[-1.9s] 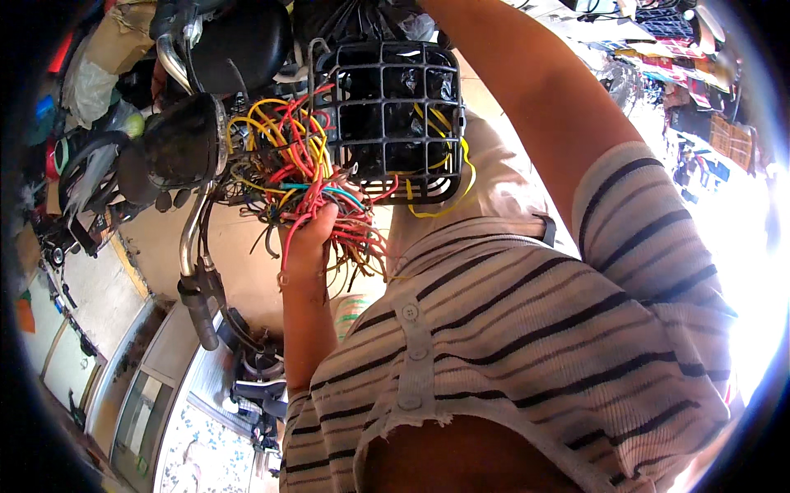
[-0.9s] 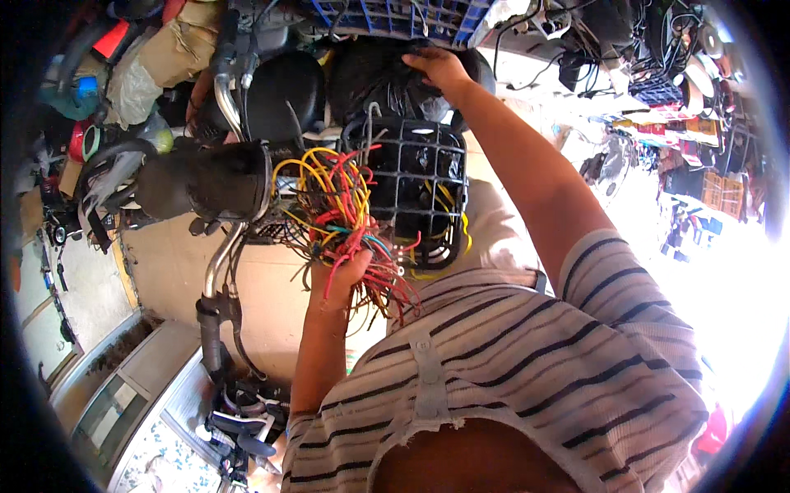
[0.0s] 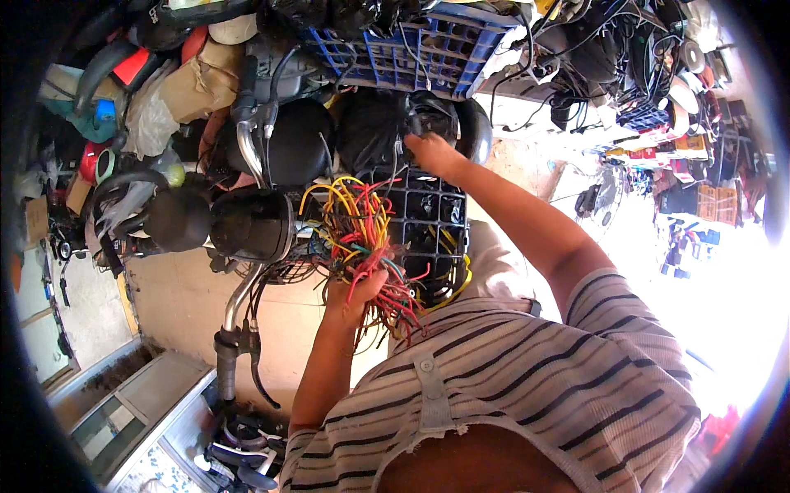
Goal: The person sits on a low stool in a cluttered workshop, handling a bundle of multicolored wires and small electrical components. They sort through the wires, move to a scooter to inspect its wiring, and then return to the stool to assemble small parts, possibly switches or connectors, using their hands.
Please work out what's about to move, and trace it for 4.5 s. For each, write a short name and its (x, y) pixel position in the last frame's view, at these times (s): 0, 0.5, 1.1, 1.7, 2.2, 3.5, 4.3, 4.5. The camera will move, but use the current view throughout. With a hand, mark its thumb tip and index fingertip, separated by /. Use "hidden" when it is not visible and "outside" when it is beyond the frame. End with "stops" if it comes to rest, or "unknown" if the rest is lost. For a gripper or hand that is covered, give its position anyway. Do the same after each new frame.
right hand: (403, 152)/(410, 149) (419, 117)/(418, 118) (367, 174)/(366, 151) (417, 105)/(411, 93) (414, 111)/(413, 108) (345, 142)/(354, 131) (391, 121)/(370, 111) (405, 124)/(386, 116)

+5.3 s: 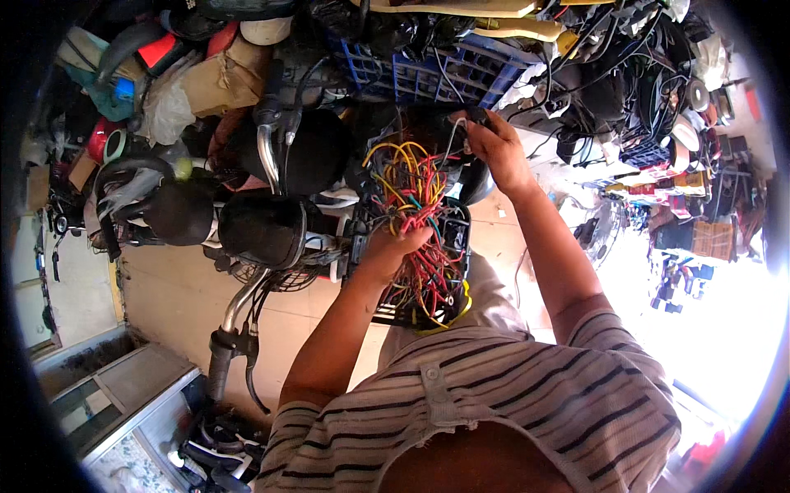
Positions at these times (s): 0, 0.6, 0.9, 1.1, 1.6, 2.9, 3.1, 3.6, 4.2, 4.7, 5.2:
bundle of multicolored wires: (413, 219) (411, 153) (373, 124) (400, 136) (396, 149) (384, 136) (382, 139) (382, 139) (403, 130) (401, 140) (406, 189)
black plastic bag: (426, 129) (442, 123) (430, 127) (439, 127) (424, 119) (415, 137) (410, 147) (392, 145) (375, 171) (383, 193) (414, 222)
left hand: (425, 232)/(429, 215) (395, 130)/(409, 129) (343, 111)/(358, 101) (374, 120)/(382, 116) (386, 115)/(384, 112) (402, 152)/(392, 137) (377, 177)/(370, 162) (371, 186)/(356, 184) (400, 215)/(413, 212) (350, 267)/(360, 255) (377, 277)/(384, 272)
right hand: (468, 123)/(457, 122) (482, 123)/(466, 111) (470, 132)/(454, 119) (482, 119)/(465, 106) (456, 145)/(439, 135) (477, 114)/(473, 113) (476, 120)/(477, 117) (422, 195)/(409, 181) (412, 154)/(393, 134) (430, 154)/(419, 142) (471, 211)/(464, 205)

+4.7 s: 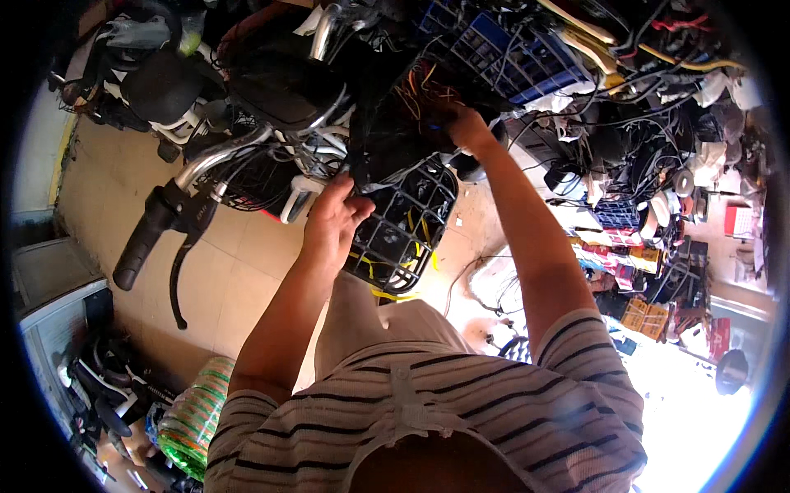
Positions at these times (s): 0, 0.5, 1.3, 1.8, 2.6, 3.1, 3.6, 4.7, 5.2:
bundle of multicolored wires: (426, 92) (437, 120) (422, 84) (421, 84) (435, 88) hidden hidden hidden hidden
black plastic bag: (401, 123) (427, 146) (396, 122) (402, 122) (436, 108) (427, 115) stops
left hand: (340, 181)/(351, 174) (366, 201)/(372, 199) (352, 196)/(366, 196) (347, 179)/(368, 181) (376, 261)/(374, 236) (372, 421)/(369, 419) (334, 371)/(337, 367) (347, 350)/(354, 347) (315, 385)/(325, 381)
right hand: (439, 121)/(432, 107) (465, 182)/(461, 173) (407, 104)/(411, 105) (425, 107)/(424, 106) (425, 124)/(427, 116) (395, 254)/(391, 236) (359, 324)/(360, 319) (341, 335)/(344, 331) (306, 381)/(311, 377)

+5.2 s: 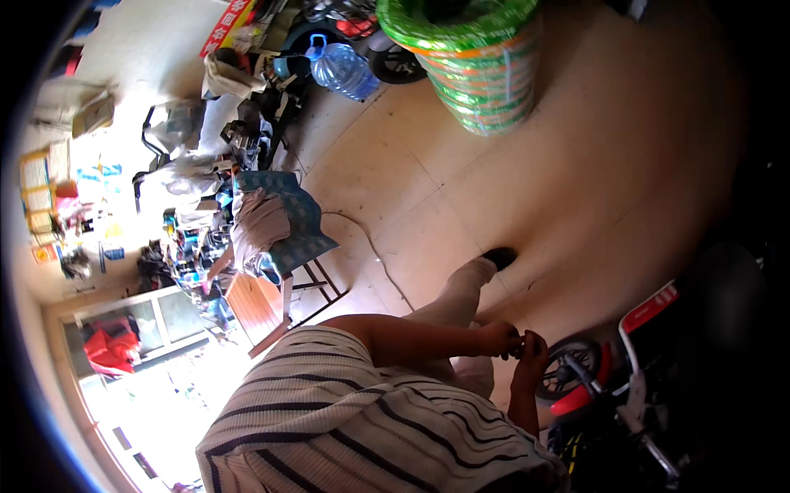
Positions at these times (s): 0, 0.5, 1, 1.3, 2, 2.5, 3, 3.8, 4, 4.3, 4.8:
left hand: (520, 342)/(514, 351) (535, 334)/(534, 331) (544, 387)/(544, 371) (532, 381)/(530, 371) (580, 195)/(581, 196) (642, 155)/(650, 156) (562, 387)/(568, 377) (521, 423)/(524, 418) (528, 382)/(535, 374) (499, 319)/(502, 310) (586, 311)/(587, 299)
right hand: (531, 335)/(527, 334) (562, 327)/(553, 328) (577, 394)/(566, 389) (571, 422)/(567, 416) (534, 474)/(532, 467) (517, 473)/(516, 467) (583, 488)/(587, 480) (551, 470)/(560, 462) (558, 472)/(563, 468) (536, 485)/(538, 481) outside

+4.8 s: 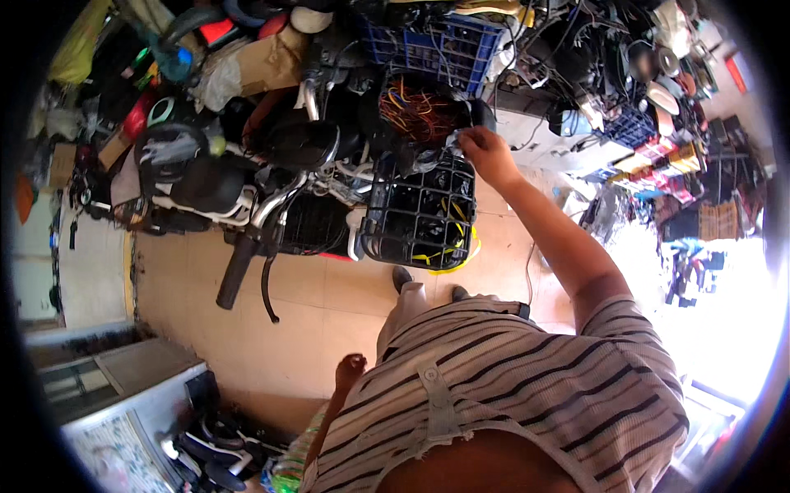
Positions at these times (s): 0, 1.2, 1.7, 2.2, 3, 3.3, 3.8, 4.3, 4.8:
left hand: (367, 357)/(363, 355) (432, 109)/(420, 107) (521, 333)/(523, 325) (598, 339)/(590, 339) (658, 311)/(651, 314) (671, 329)/(665, 331) (677, 349)/(670, 345) (680, 348)/(674, 341) (693, 327)/(687, 320)
right hand: (467, 141)/(465, 140) (486, 406)/(482, 407) (513, 425)/(509, 426) (547, 418)/(540, 417) (629, 404)/(627, 399) (643, 407)/(642, 403) (655, 407)/(652, 410) (655, 406)/(651, 408) (669, 389)/(666, 391)

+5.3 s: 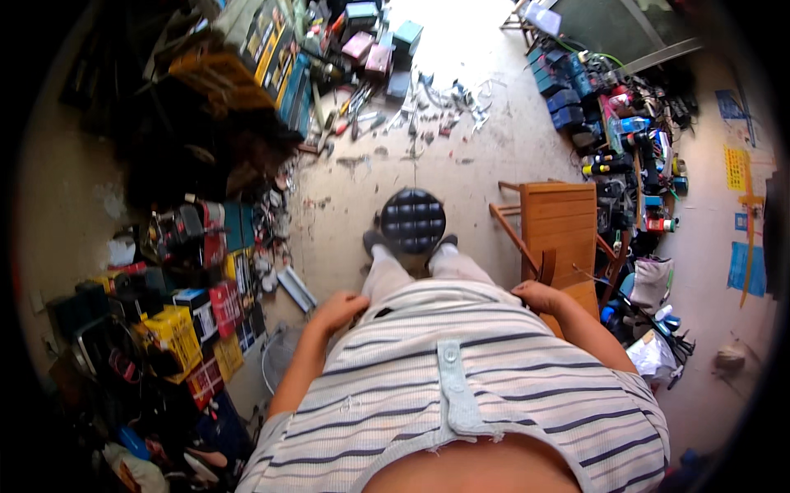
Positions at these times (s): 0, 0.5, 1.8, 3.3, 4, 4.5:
black padded rolling stool: (412, 219) (412, 219) (406, 210) (426, 182) (420, 163) (442, 128)
left hand: (367, 301)/(365, 311) (365, 291)/(364, 301) (379, 224)/(373, 227) (439, 197)/(434, 201) (413, 200)/(413, 197) (437, 191)/(437, 191)
right hand: (508, 295)/(506, 305) (503, 283)/(504, 294) (430, 194)/(443, 201) (469, 192)/(465, 197) (434, 146)/(434, 147) (447, 129)/(445, 124)

